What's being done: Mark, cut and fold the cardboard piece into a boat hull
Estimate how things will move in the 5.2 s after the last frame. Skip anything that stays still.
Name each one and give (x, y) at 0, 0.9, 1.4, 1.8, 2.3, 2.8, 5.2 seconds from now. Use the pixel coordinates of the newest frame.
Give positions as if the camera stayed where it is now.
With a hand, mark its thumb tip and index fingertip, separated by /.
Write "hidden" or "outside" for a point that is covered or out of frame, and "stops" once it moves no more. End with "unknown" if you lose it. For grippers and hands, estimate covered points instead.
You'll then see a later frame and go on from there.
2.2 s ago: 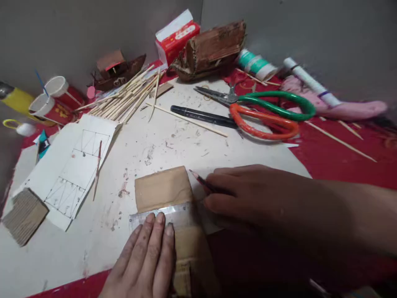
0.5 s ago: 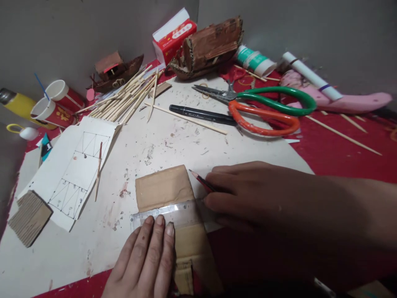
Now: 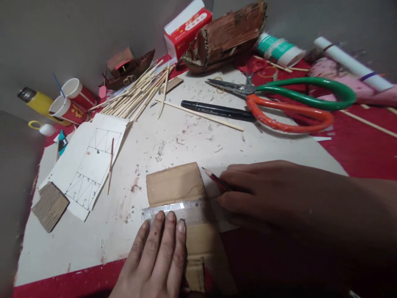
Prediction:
clear plastic ruler: (190, 212) (192, 211) (192, 211) (192, 211) (192, 211) (191, 212) (182, 213)
red and black pencil: (220, 184) (221, 182) (220, 181) (220, 181) (221, 181) (220, 181) (229, 207)
right hand: (229, 206)/(227, 214) (230, 208)/(223, 212) (230, 204)/(230, 211) (229, 206)/(236, 212) (230, 207)/(236, 213) (232, 205)/(231, 213) (167, 215)/(165, 225)

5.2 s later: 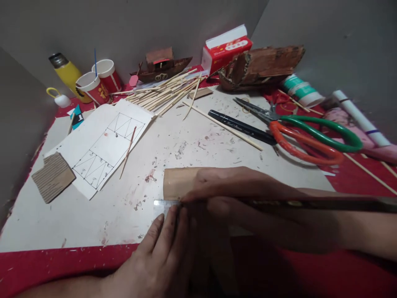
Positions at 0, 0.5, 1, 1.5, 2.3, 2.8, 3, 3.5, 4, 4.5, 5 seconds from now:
clear plastic ruler: (192, 209) (192, 210) (192, 209) (193, 208) (197, 209) (198, 208) (199, 208) (200, 208) (202, 208) (206, 216) (210, 221)
red and black pencil: (279, 203) (213, 173) (208, 171) (204, 163) (230, 168) (253, 172) (258, 173) (272, 175) (302, 172) (357, 247) outside
left hand: (204, 286)/(196, 225) (198, 267)/(195, 222) (195, 263)/(194, 223) (214, 286)/(194, 224) (205, 286)/(193, 225) (198, 274)/(194, 224) (197, 271)/(194, 224) (205, 283)/(194, 223) (203, 284)/(194, 223) (205, 286)/(194, 231) (211, 297)/(198, 236)
right hand: (205, 202)/(193, 213) (175, 196)/(178, 203) (171, 197)/(176, 203) (181, 194)/(184, 199) (209, 194)/(220, 200) (221, 195)/(236, 203) (224, 195)/(239, 203) (230, 193)/(246, 202) (237, 192)/(253, 203) (262, 191)/(251, 204) (267, 189)/(233, 175)

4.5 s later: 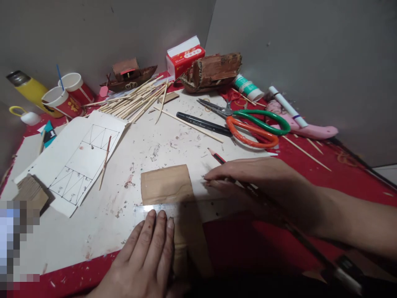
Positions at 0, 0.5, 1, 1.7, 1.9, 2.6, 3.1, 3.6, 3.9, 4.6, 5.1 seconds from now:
red and black pencil: (273, 211) (303, 206) (281, 189) (225, 168) (204, 171) (177, 179) (177, 174) (187, 170) (197, 170) (219, 166) (292, 169)
left hand: (186, 275)/(172, 227) (189, 283)/(175, 230) (189, 283)/(176, 228) (188, 281)/(172, 219) (189, 283)/(171, 220) (187, 285)/(171, 219) (188, 283)/(171, 220) (186, 281)/(171, 219) (185, 279)/(171, 219) (184, 277)/(171, 219) (182, 275)/(172, 218)
right hand: (214, 181)/(210, 193) (216, 179)/(194, 171) (206, 179)/(194, 181) (173, 188)/(169, 189) (165, 195)/(163, 199) (154, 201)/(152, 207) (162, 199)/(162, 204) (174, 195)/(177, 202) (183, 194)/(188, 200) (198, 190)/(209, 196) (208, 175)/(200, 184)

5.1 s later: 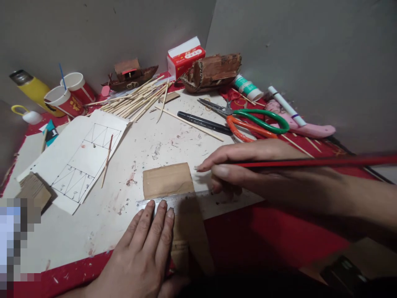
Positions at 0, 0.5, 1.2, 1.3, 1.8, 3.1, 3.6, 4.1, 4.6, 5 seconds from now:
brown cardboard piece with three pointed tips: (181, 222) (181, 222) (180, 206) (185, 207) (164, 213) (169, 204) stops
clear plastic ruler: (183, 204) (184, 209) (203, 160) (202, 163) (225, 172) (196, 169) (176, 146) (169, 151) (168, 148) (138, 112)
red and black pencil: (292, 164) (238, 219) (260, 187) (254, 181) (265, 170) (237, 157) (215, 157) (209, 158) (208, 154) (225, 163)
left hand: (184, 271)/(174, 215) (180, 271)/(171, 217) (154, 193)/(149, 182) (166, 196)/(158, 184) (160, 226)/(148, 186) (152, 140)/(147, 142) (146, 143)/(142, 145) (144, 158)/(142, 160) (150, 162)/(147, 168) (153, 149)/(143, 147)
right hand: (210, 171)/(202, 180) (220, 205)/(194, 197) (221, 181)/(212, 157) (214, 182)/(210, 156) (221, 168)/(211, 132) (188, 152)/(170, 146) (191, 151)/(176, 137) (189, 156)/(175, 145) (189, 152)/(176, 142) (181, 147)/(176, 140)

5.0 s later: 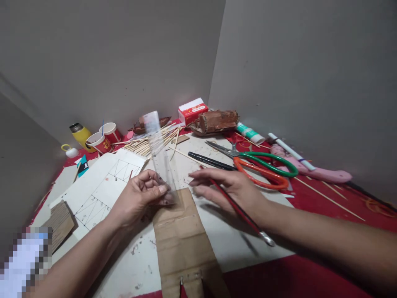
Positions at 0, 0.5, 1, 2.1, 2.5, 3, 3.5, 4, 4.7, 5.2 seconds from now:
clear plastic ruler: (161, 157) (156, 174) (169, 185) (172, 186) (172, 186) (172, 187) (168, 189) stops
red and black pencil: (237, 207) (224, 185) (227, 171) (223, 176) (221, 176) (223, 177) (224, 192) (216, 196) stops
left hand: (172, 187)/(162, 184) (160, 180)/(151, 195) (155, 187)/(154, 190) (159, 187)/(159, 188) (159, 186)/(159, 187) (159, 187)/(159, 188) (161, 188)/(161, 191) stops
right hand: (196, 188)/(191, 180) (189, 181)/(181, 184) (194, 162)/(187, 166) (192, 167)/(188, 171) (191, 168)/(187, 170) (194, 165)/(188, 165) (184, 184)/(173, 187) (185, 197)/(180, 200) stops

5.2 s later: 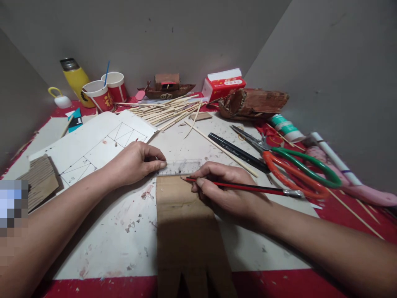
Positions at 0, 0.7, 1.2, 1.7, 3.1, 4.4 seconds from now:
clear plastic ruler: (176, 167) (177, 167) (176, 168) (176, 167) (189, 164) (187, 165)
red and black pencil: (242, 187) (240, 186) (242, 187) (241, 186) (292, 140) (275, 153)
right hand: (196, 181)/(191, 185) (197, 181)/(191, 185) (198, 182)/(191, 185) (197, 182)/(190, 184) (240, 137)/(230, 149) (222, 156)/(218, 155)

